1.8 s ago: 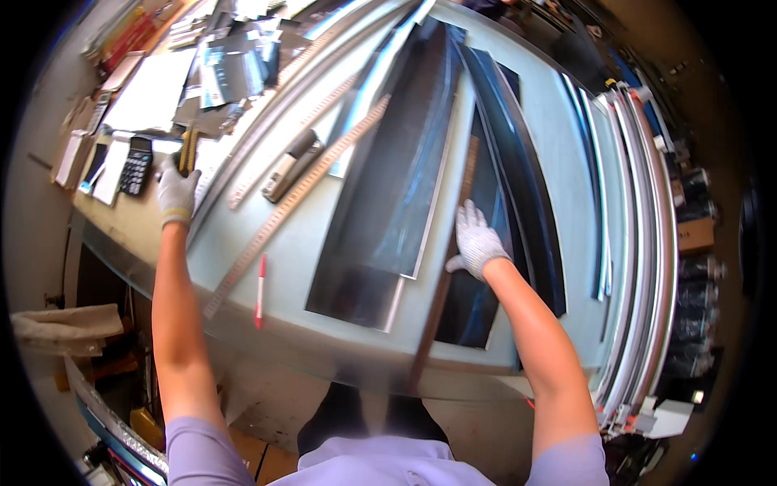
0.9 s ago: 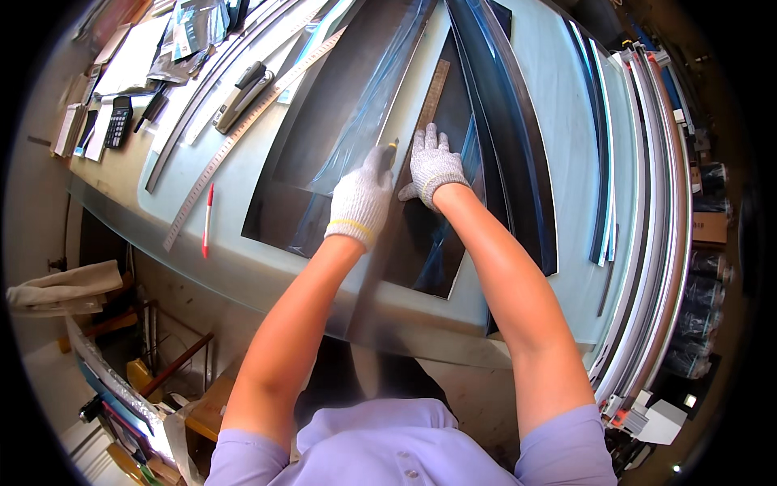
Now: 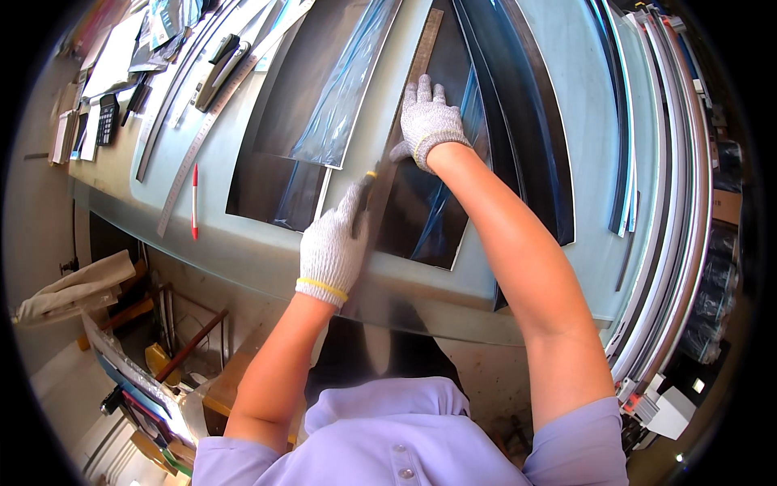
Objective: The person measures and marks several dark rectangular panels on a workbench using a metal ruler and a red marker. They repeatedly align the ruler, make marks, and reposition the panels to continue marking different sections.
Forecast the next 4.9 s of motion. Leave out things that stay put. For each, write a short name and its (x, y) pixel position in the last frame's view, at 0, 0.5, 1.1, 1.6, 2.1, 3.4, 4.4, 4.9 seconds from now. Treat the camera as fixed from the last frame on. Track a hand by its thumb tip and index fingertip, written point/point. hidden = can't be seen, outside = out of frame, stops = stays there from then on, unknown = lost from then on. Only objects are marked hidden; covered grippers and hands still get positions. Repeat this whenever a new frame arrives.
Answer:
yellow and black utility knives: (363, 198) (351, 253) (344, 293) (339, 242) (332, 226) (352, 257) (198, 182) (184, 187)
left hand: (360, 214)/(364, 178) (348, 273)/(347, 233) (339, 309)/(336, 278) (340, 265)/(333, 231) (336, 247)/(327, 212) (351, 271)/(352, 232) (207, 211)/(185, 183) (386, 259)/(380, 209)
right hand: (396, 157)/(414, 84) (399, 155)/(415, 83) (406, 151)/(421, 81) (411, 148)/(422, 81) (389, 218)/(409, 145) (375, 235)/(394, 158) (387, 228)/(409, 168) (416, 230)/(431, 185)

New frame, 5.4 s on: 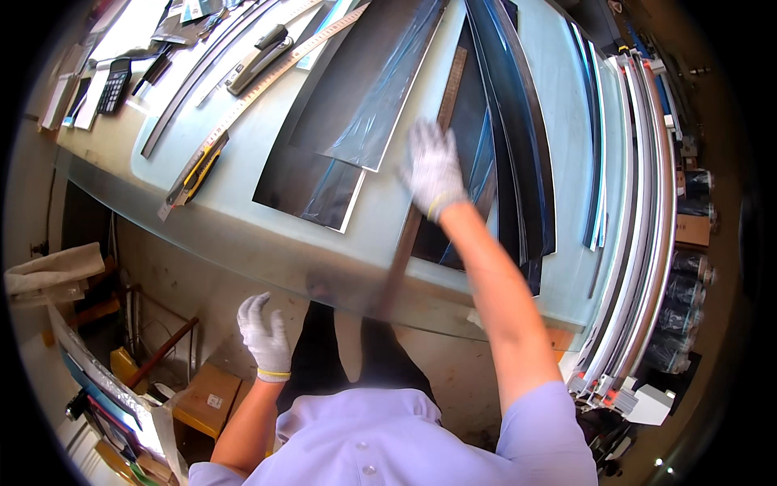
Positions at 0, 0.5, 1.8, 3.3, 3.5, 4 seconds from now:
long brownish metal straightedge: (420, 194) (420, 194) (420, 194) (197, 100) (190, 76) (193, 76)
steel ruler with red numbers: (248, 100) (248, 100) (248, 100) (248, 100) (248, 100) (263, 84)
left hand: (285, 313)/(267, 291) (332, 309)/(341, 302) (217, 423)/(218, 425) (157, 205)/(157, 216) (160, 160)/(148, 158) (204, 180)/(194, 164)
right hand: (399, 169)/(413, 132) (350, 332)/(339, 302) (327, 394)/(326, 381) (414, 269)/(418, 270) stops

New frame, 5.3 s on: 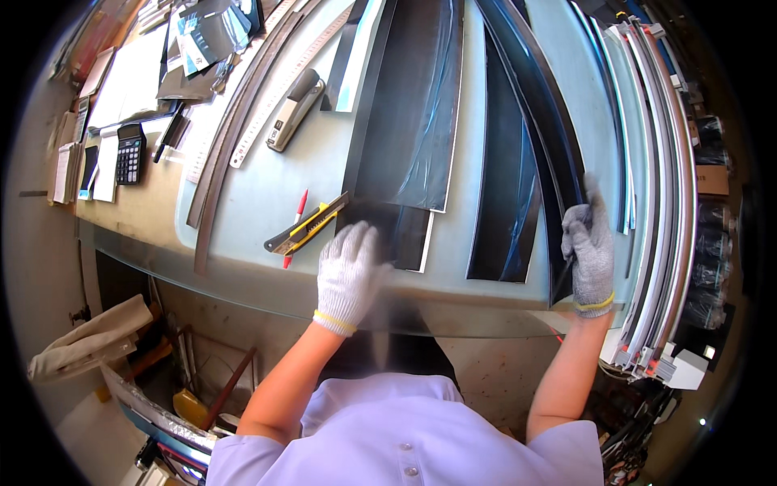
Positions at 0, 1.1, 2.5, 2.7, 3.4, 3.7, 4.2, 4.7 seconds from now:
steel ruler with red numbers: (591, 200) (642, 212) (470, 214) stops
left hand: (382, 269)/(371, 233) (441, 290)/(446, 240) (386, 247)/(373, 201) stops
right hand: (564, 225)/(573, 183) (634, 199)/(627, 186) (497, 236)/(495, 209) stops

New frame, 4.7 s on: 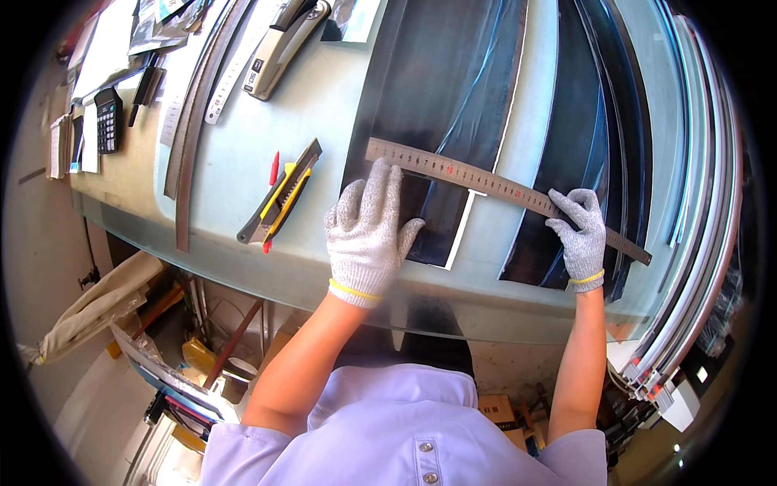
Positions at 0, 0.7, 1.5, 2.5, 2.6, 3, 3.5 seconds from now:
yellow and black utility knives: (282, 194) (282, 194) (282, 194) (282, 194) (282, 194) (282, 194) (218, 194)
steel ruler with red numbers: (520, 194) (517, 193) (516, 195) (509, 188) (509, 187) (500, 186) (483, 176)
left hand: (411, 224)/(395, 171) (411, 220)/(391, 170) (410, 224)/(395, 171) (414, 229)/(402, 172) (414, 230)/(403, 172) (424, 227)/(408, 184) (432, 221)/(421, 183)
right hand: (551, 228)/(554, 193) (549, 225)/(554, 192) (552, 229)/(556, 196) (555, 225)/(559, 196) (556, 224)/(559, 195) (355, 178)/(335, 160) (258, 167)/(233, 159)

